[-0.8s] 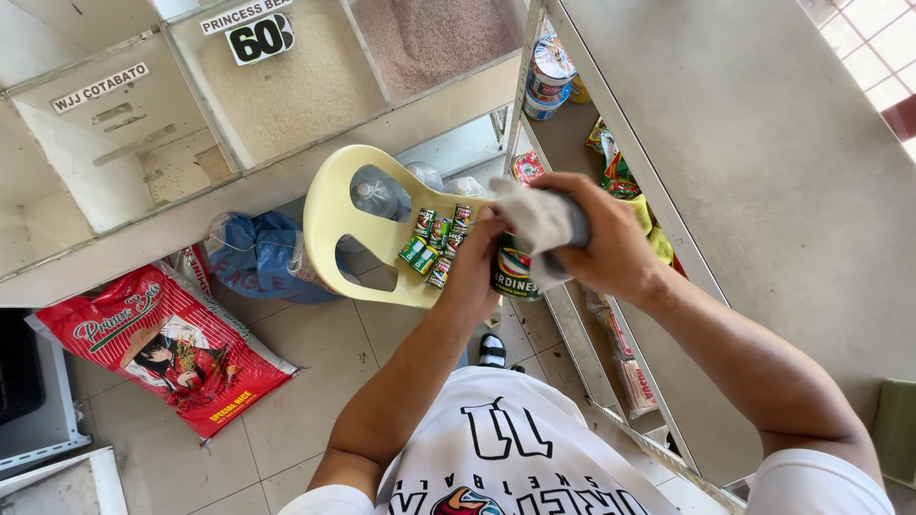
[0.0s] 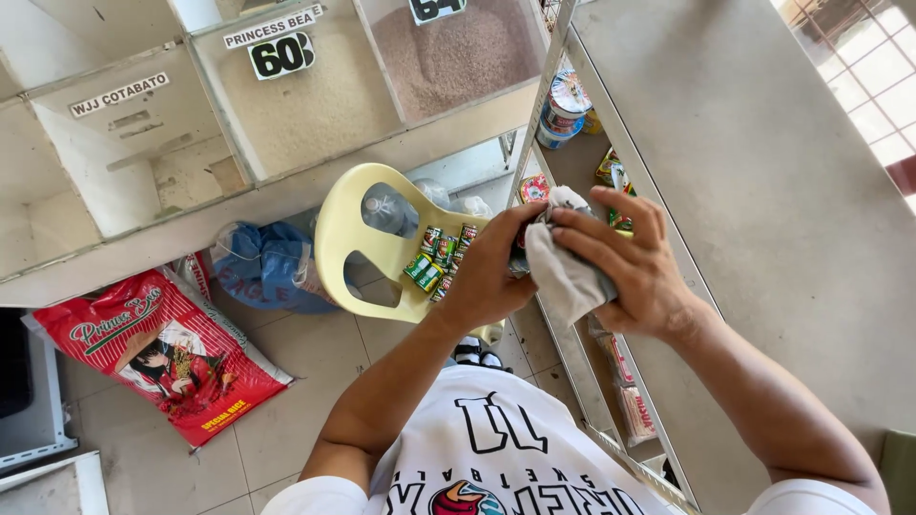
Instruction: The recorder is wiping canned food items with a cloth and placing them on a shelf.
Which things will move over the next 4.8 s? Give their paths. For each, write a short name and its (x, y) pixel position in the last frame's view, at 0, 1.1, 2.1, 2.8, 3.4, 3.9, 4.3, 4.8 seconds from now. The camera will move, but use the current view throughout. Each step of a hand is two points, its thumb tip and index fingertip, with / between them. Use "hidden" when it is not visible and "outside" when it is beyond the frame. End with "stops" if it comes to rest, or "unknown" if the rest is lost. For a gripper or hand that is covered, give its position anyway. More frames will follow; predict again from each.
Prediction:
gray wiping cloth: (568, 262) (571, 263) (577, 271) (574, 273) (588, 245) (581, 250) (582, 252) (575, 268)
left hand: (549, 270)/(547, 208) (545, 277)/(555, 215) (538, 263)/(549, 206) (539, 272)/(564, 218) stops
right hand: (580, 302)/(550, 240) (584, 297)/(554, 246) (591, 284)/(556, 250) (580, 291)/(545, 258) (585, 272)/(568, 223) (581, 274)/(561, 232) (582, 272)/(559, 231) (576, 290)/(550, 253)

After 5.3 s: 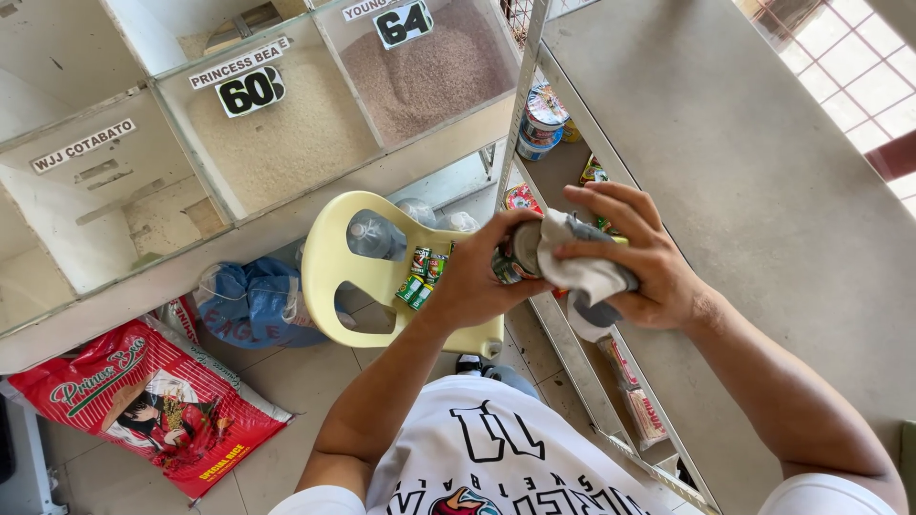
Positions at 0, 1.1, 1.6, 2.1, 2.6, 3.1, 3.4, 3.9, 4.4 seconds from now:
green sardine can: (520, 252) (495, 220) (495, 236) (498, 241) (494, 239) (495, 240) (496, 239) (510, 243) (524, 261)
gray wiping cloth: (584, 266) (551, 277) (563, 274) (558, 278) (548, 304) (554, 310) (549, 309) (555, 281) (582, 284)
left hand: (551, 289)/(539, 217) (463, 202)/(502, 212) (463, 218)/(504, 219) (467, 226)/(509, 227) (461, 226)/(511, 227) (463, 223)/(500, 226) (463, 223)/(503, 225) (517, 249)/(507, 236) (559, 293)/(483, 245)
right hand: (582, 282)/(556, 247) (557, 312)/(530, 253) (568, 310)/(540, 251) (567, 317)/(535, 256) (562, 341)/(521, 285) (562, 336)/(527, 283) (547, 324)/(520, 282) (540, 287)/(542, 237) (563, 257)/(563, 237)

